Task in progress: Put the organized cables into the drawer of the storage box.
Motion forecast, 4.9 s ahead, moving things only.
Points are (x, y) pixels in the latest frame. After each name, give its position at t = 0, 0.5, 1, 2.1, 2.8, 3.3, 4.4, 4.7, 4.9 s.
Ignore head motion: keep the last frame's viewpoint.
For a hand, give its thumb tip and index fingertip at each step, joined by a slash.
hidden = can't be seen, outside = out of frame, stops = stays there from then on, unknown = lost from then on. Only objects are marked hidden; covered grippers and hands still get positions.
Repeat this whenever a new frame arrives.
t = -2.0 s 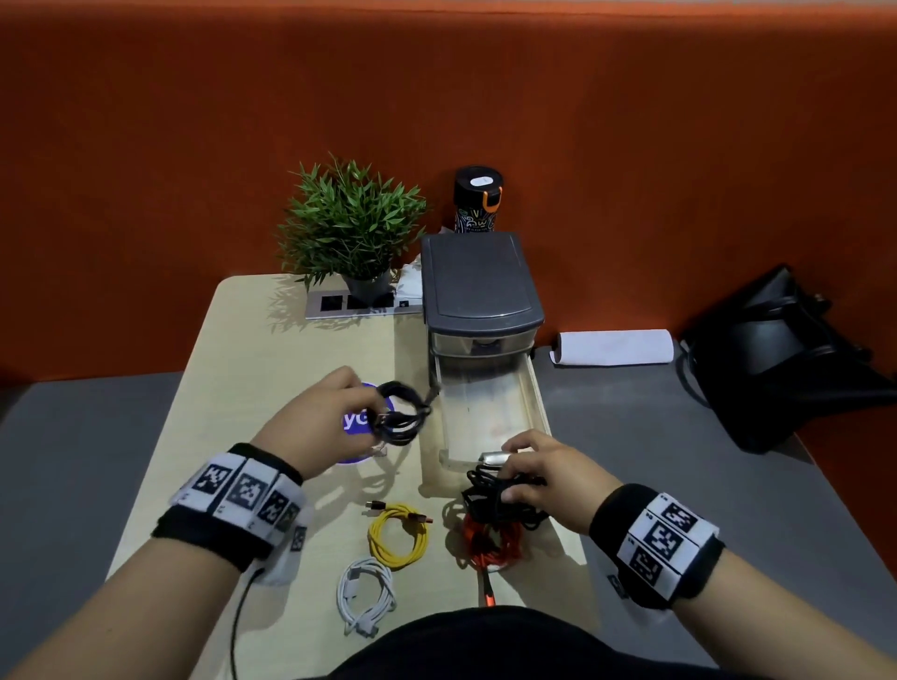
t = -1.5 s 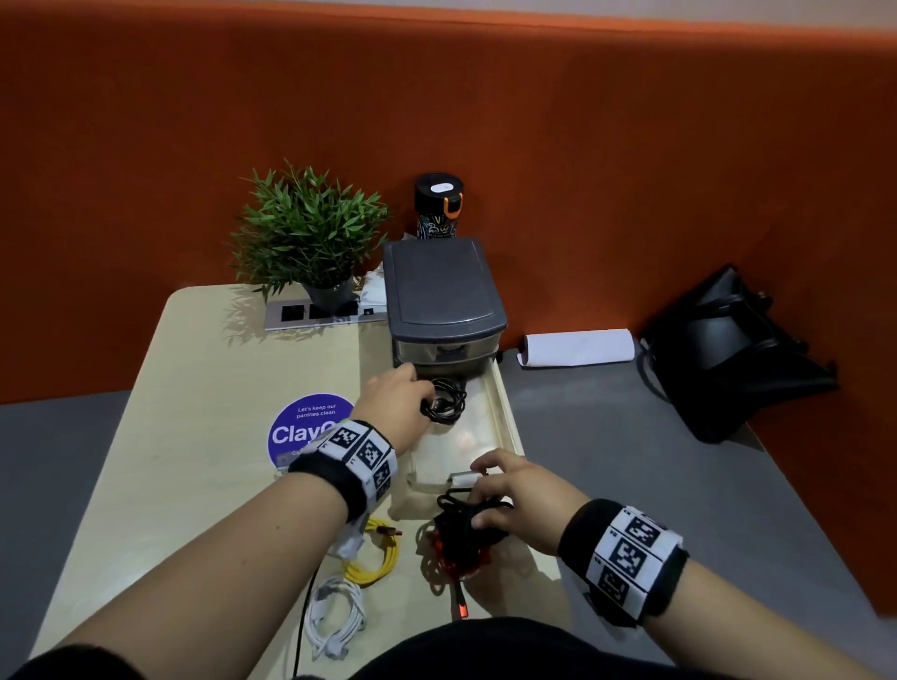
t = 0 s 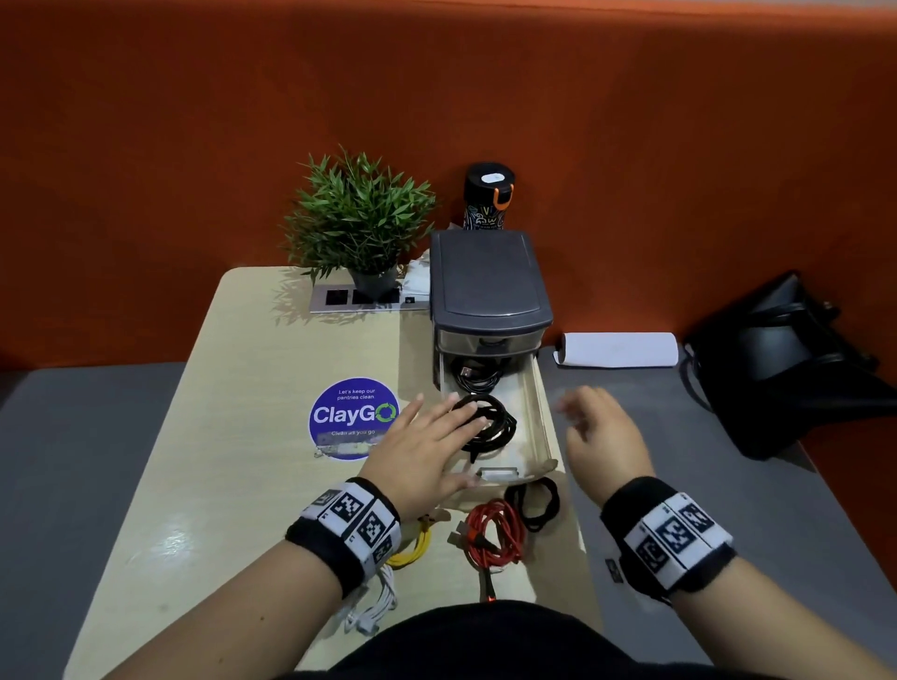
thick coiled black cable: (486, 423) (491, 426) (491, 429) (490, 432) (477, 428) (473, 379) hidden hidden hidden
thin coiled black cable: (534, 502) (543, 504) (542, 390) (506, 380) (512, 382) hidden hidden hidden hidden
clear plastic drawer: (495, 421) (495, 421) (495, 421) (495, 421) (491, 411) (490, 378) (487, 363) (486, 371) (486, 371)
left hand: (482, 475)/(486, 409) (469, 469)/(494, 410) (471, 467)/(497, 421) (483, 461)/(496, 414) (457, 331)/(476, 288) (444, 316)/(475, 290) (439, 318)/(474, 296) (440, 327)/(472, 302) (434, 333)/(470, 304)
right hand: (576, 428)/(554, 415) (563, 493)/(563, 486) (561, 385)/(567, 378) (490, 399)/(491, 378) (507, 495)/(486, 440) (491, 410)/(483, 371) (498, 386)/(481, 370) (497, 411)/(483, 393) (512, 428)/(490, 386)

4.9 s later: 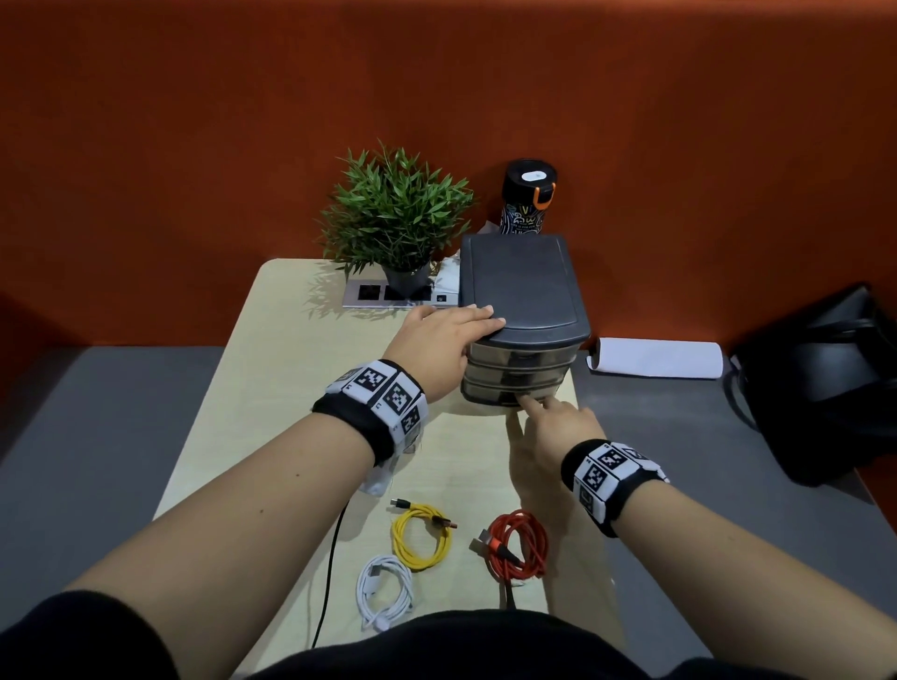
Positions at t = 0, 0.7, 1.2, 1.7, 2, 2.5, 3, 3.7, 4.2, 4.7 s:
coiled yellow cable: (421, 536) (421, 536) (421, 536) (421, 544) (428, 495) (517, 424) (525, 436) (528, 433) stops
coiled red cable: (516, 544) (516, 544) (505, 552) (519, 557) (539, 452) (550, 487) (559, 452) (555, 462) (572, 447) (572, 447)
clear plastic drawer: (509, 395) (518, 428) (528, 455) (528, 455) (528, 455) (528, 455) (528, 455) (528, 455) (527, 465) (524, 427)
left hand: (465, 337)/(504, 308) (460, 347)/(505, 311) (437, 404)/(467, 401) (410, 518)/(419, 505) (415, 473)/(422, 463) (493, 409)/(487, 400) (497, 405)/(500, 399) (498, 450)/(533, 429) (477, 378)/(503, 342) (468, 369)/(508, 312)
right hand: (540, 437)/(520, 391) (541, 481)/(530, 447) (536, 502)/(523, 503) (524, 523)/(523, 521) (556, 436)/(557, 442) (554, 464)/(552, 470) (557, 441)/(565, 450) (550, 446)/(568, 436) (530, 502)/(530, 499) (527, 451)/(516, 450)

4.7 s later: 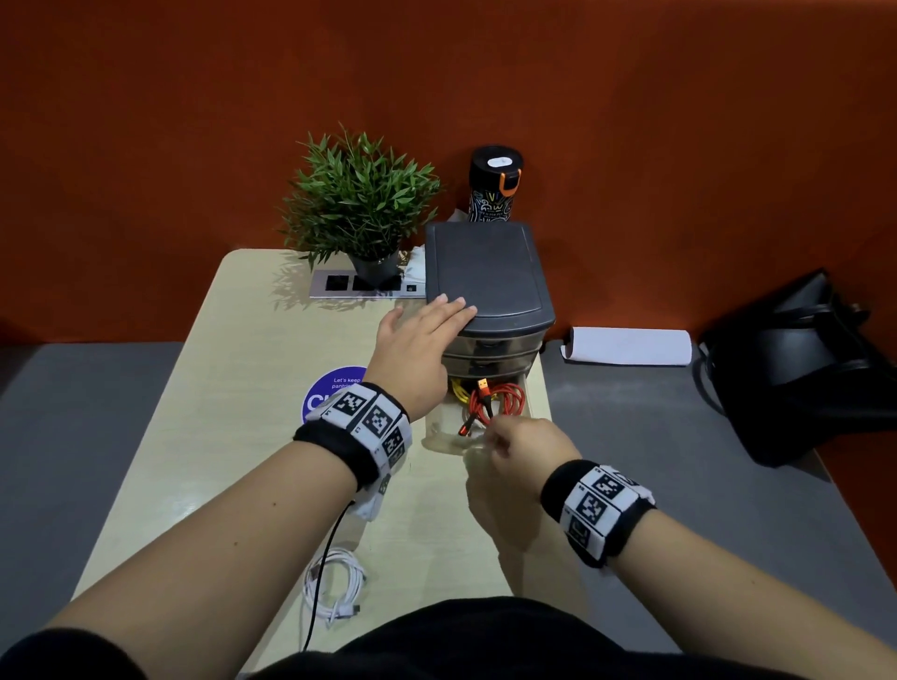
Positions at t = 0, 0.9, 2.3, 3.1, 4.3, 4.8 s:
coiled white cable: (335, 583) (335, 583) (486, 450) (507, 333) (492, 381) (489, 377)
clear plastic drawer: (484, 414) (482, 413) (489, 388) hidden hidden hidden
clear plastic drawer: (495, 345) (495, 345) (489, 348) (476, 374) (477, 392) (475, 390)
left hand: (432, 357)/(471, 299) (430, 356)/(471, 300) (443, 382)/(487, 338) (444, 443)/(466, 402) (466, 444)/(484, 403) (474, 433)/(488, 422)
right hand: (493, 439)/(483, 438) (484, 445)/(483, 448) (499, 474)/(499, 466) (508, 361)/(520, 349) (517, 381)/(507, 372) (494, 396)/(497, 386)

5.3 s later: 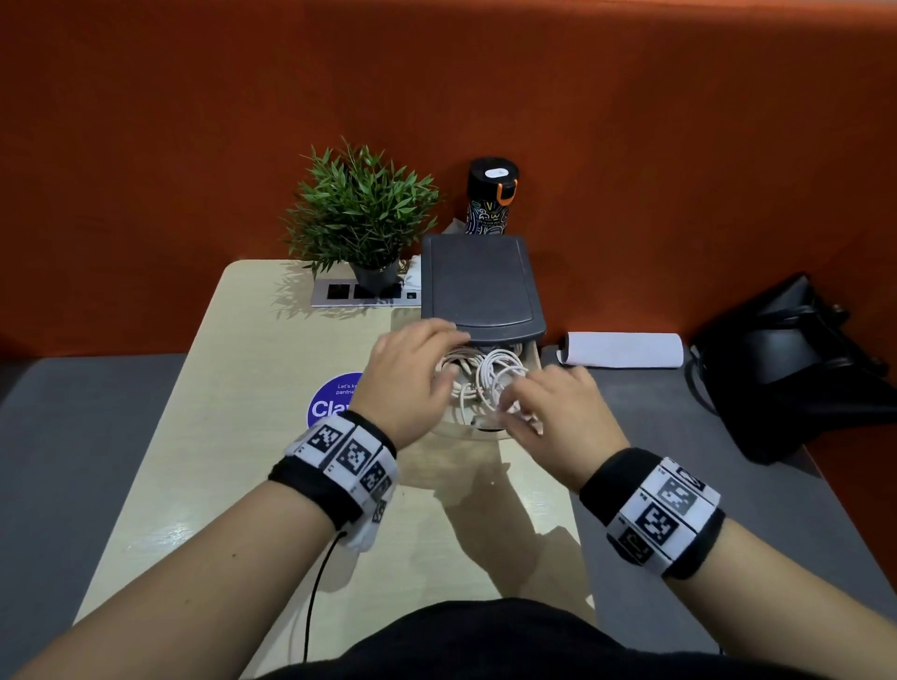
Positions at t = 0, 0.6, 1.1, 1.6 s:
coiled white cable: (500, 379) (506, 356) (488, 359) (496, 357)
clear plastic drawer: (485, 393) (483, 367) stops
left hand: (454, 361)/(467, 332) (422, 349)/(462, 310) (435, 355)/(498, 324) (437, 361)/(471, 338)
right hand: (491, 413)/(506, 414) (496, 396)/(485, 381) (501, 378)/(500, 352) (513, 387)/(509, 386)

